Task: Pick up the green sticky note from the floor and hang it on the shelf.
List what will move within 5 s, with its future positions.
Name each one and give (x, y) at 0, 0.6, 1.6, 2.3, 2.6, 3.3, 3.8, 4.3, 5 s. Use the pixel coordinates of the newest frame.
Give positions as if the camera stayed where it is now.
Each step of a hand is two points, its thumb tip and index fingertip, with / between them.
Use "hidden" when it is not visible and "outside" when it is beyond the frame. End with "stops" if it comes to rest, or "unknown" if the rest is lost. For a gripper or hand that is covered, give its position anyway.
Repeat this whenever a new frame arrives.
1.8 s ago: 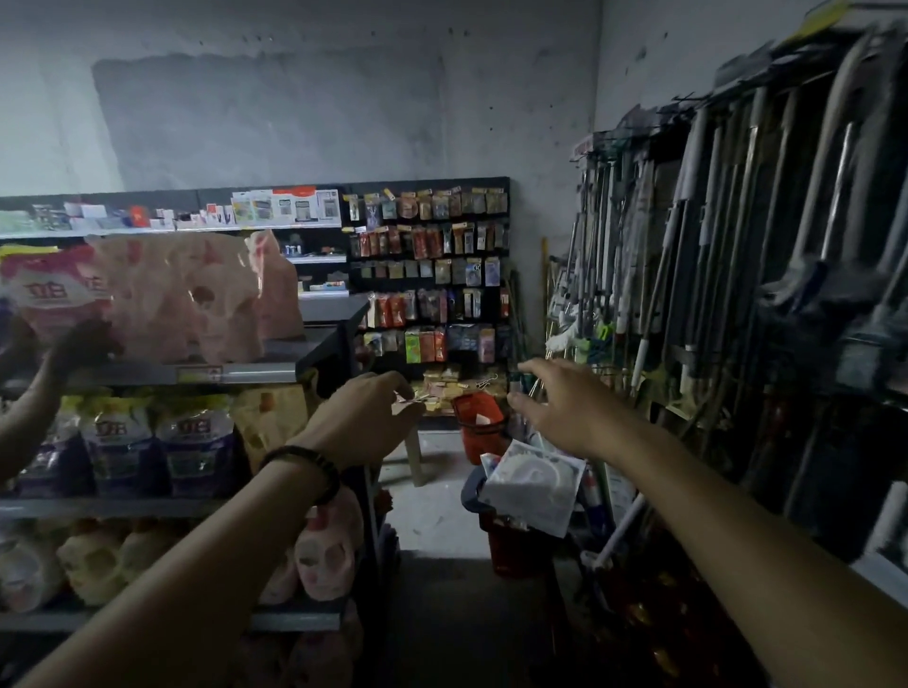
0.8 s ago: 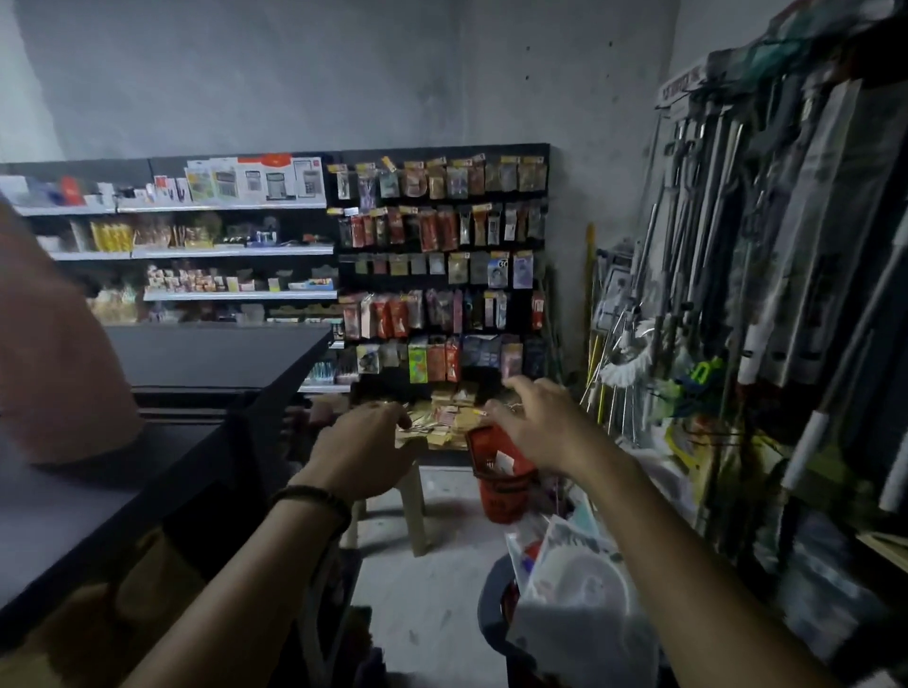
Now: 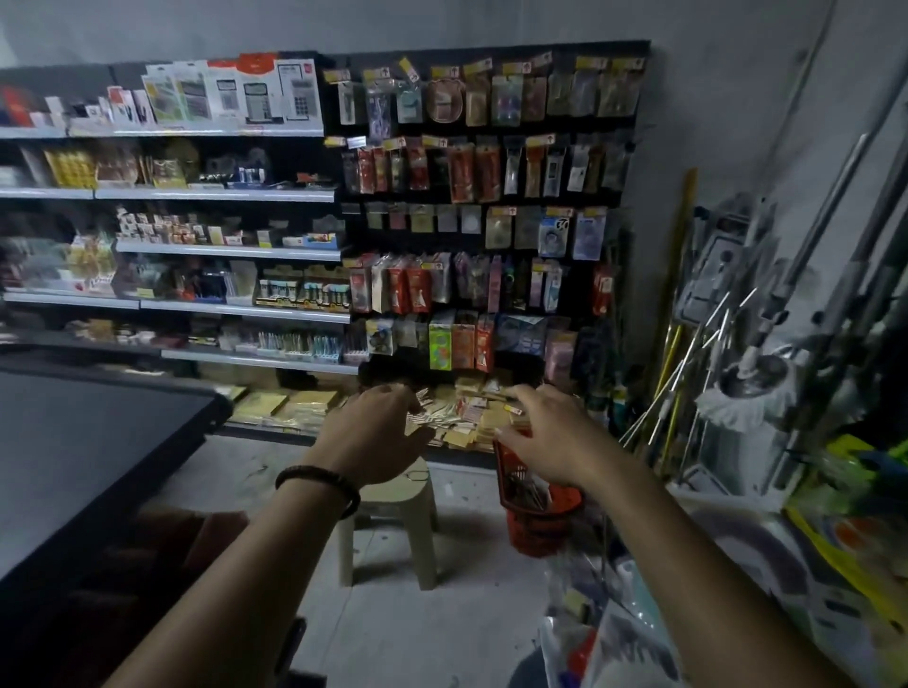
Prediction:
left hand: (433, 426)/(419, 405) (430, 360)/(420, 351) (450, 293)/(443, 290) (449, 273)/(444, 271) (445, 273)/(441, 271) (433, 310)/(431, 308) (414, 365)/(413, 364) (397, 389)/(396, 388) (397, 398)/(397, 400)
right hand: (493, 424)/(510, 384) (470, 362)/(477, 338) (473, 294)/(478, 285) (463, 279)/(470, 272) (464, 281)/(468, 275) (450, 317)/(455, 315) (432, 373)/(437, 368) (416, 396)/(422, 394) (402, 401)/(411, 390)

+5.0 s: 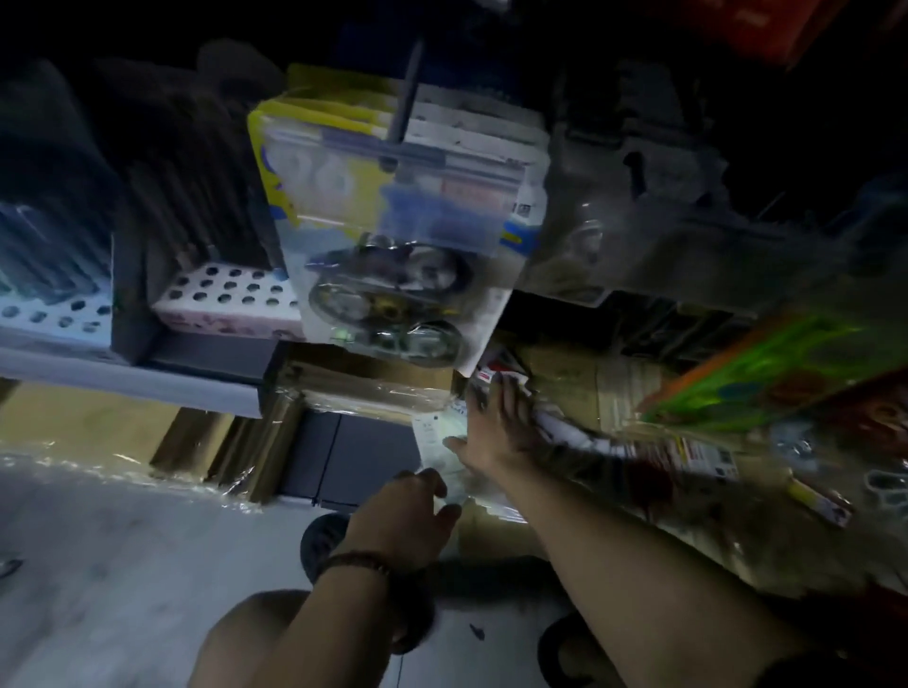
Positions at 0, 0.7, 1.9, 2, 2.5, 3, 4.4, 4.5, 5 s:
green sticky note pack: hidden (485, 407) outside hidden hidden hidden hidden hidden hidden
left hand: (459, 502)/(448, 489) (466, 497)/(455, 486) outside/(814, 552) unknown
right hand: (448, 438)/(474, 384) (519, 443)/(505, 405) outside unknown

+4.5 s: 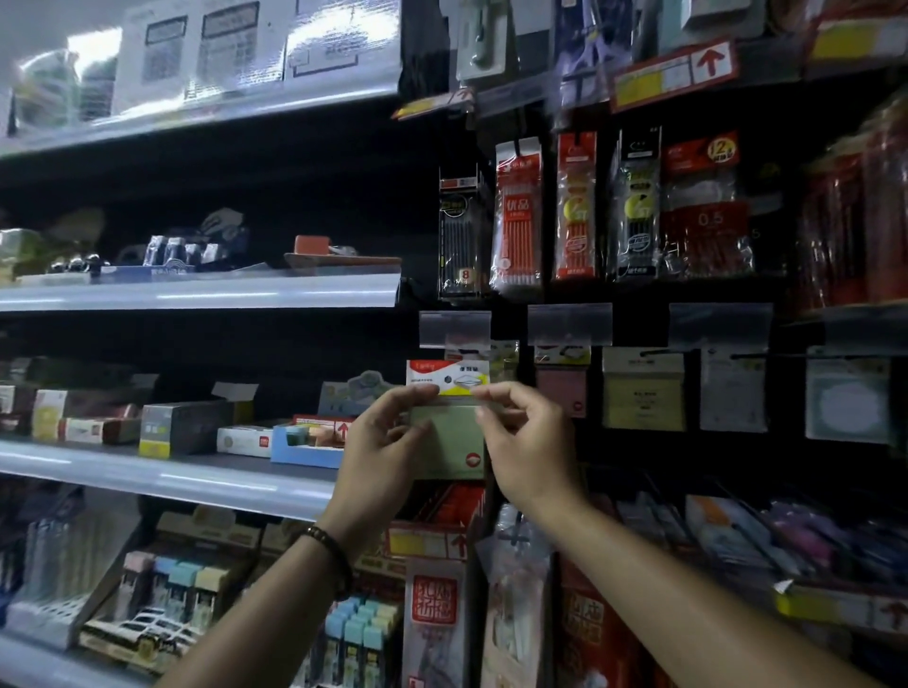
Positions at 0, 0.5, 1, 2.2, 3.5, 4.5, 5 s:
green sticky note pack: (448, 418) (463, 384) (475, 392) hidden hidden hidden hidden
left hand: (426, 420)/(439, 394) (440, 384)/(433, 349) (459, 401)/(458, 367) outside outside outside outside
right hand: (480, 405)/(474, 393) (491, 367)/(485, 343) (489, 388)/(488, 352) outside outside outside outside

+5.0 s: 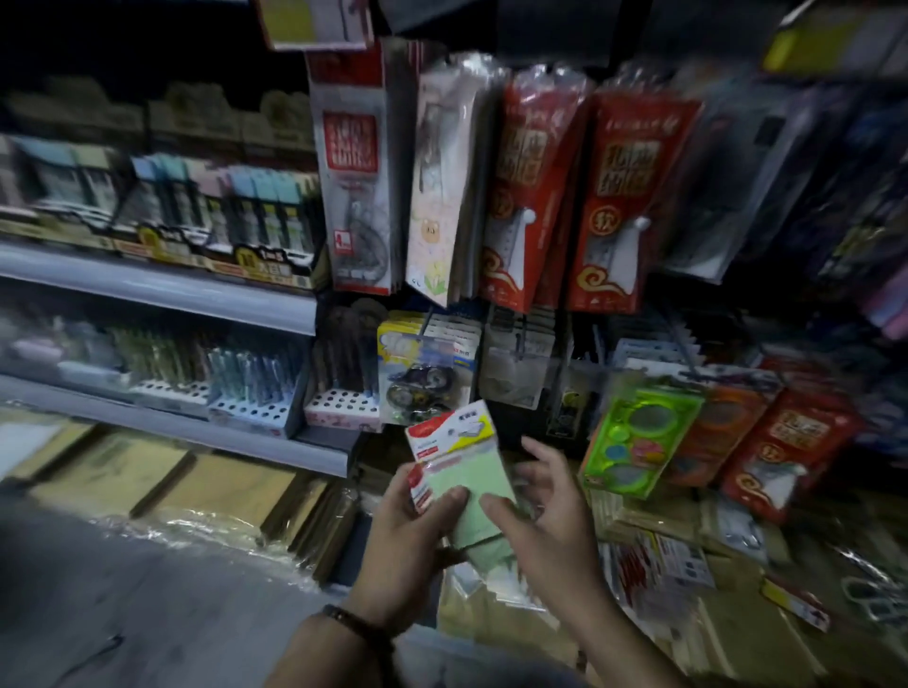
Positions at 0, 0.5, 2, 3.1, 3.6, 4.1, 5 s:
green sticky note pack: (465, 475) (505, 316) outside outside hidden hidden hidden
green sticky note pack: (430, 494) (408, 349) outside outside outside outside outside
left hand: (465, 499)/(459, 476) (422, 357)/(440, 335) outside outside outside outside outside
right hand: (481, 499)/(512, 449) (493, 327)/(557, 304) outside outside outside outside outside

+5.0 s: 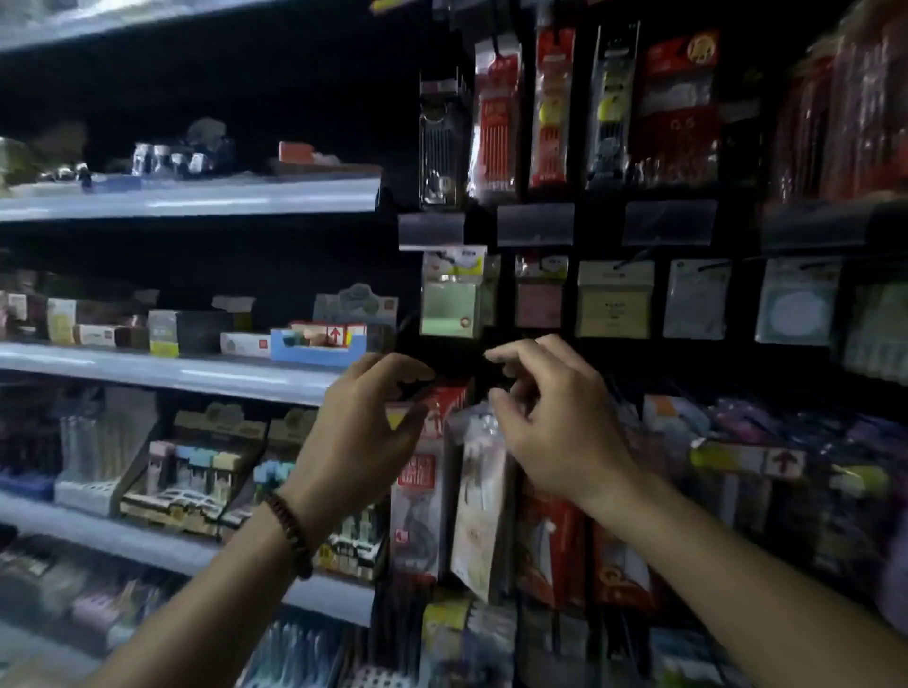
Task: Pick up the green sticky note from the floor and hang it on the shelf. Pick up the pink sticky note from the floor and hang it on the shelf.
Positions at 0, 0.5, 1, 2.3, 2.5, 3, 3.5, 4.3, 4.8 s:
left hand: (423, 407)/(431, 372) outside outside outside outside outside outside outside outside
right hand: (494, 387)/(489, 357) outside outside outside outside outside outside outside outside

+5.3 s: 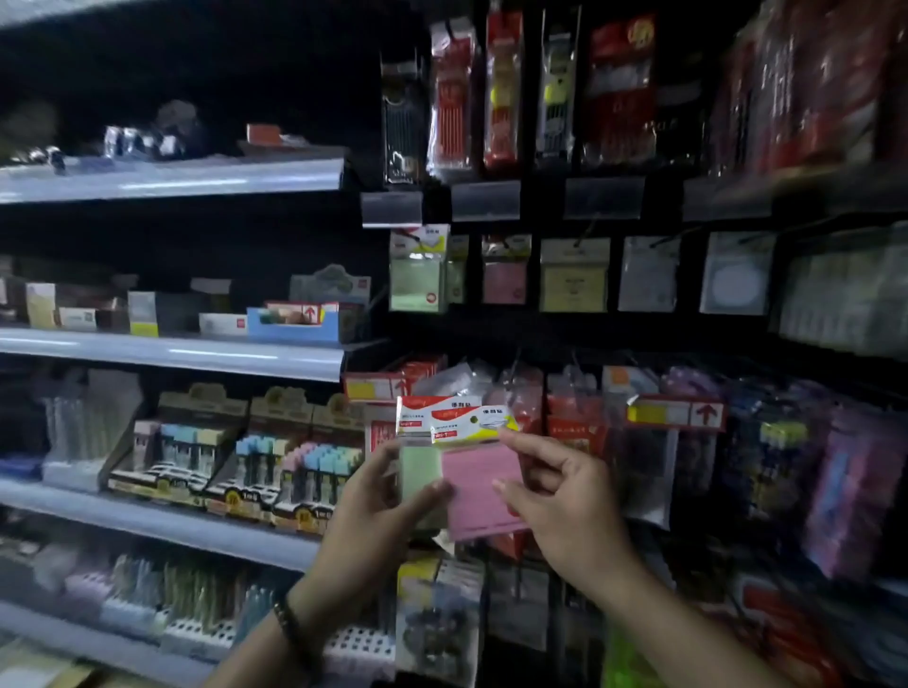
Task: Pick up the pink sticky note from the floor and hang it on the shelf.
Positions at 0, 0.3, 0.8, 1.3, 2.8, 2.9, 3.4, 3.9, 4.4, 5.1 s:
green sticky note pack: (420, 465) (369, 361) (363, 291) (396, 281) (401, 263) (400, 262) (411, 271) (407, 261) hidden hidden
pink sticky note pack: (480, 472) (448, 354) (454, 280) (485, 244) (485, 246) (485, 246) (485, 246) (485, 246) hidden hidden
left hand: (444, 485)/(434, 452) (358, 383)/(340, 343) (355, 308)/(358, 271) (387, 297)/(389, 256) (388, 278)/(382, 241) (388, 278)/(382, 234) (406, 292)/(402, 245) (394, 319)/(397, 296) outside outside
right hand: (496, 484)/(497, 431) (468, 371)/(469, 327) (476, 299)/(475, 261) (505, 260)/(508, 226) (430, 248)/(427, 234) (430, 246)/(428, 230) (421, 279)/(435, 229) (446, 300)/(447, 267) outside outside

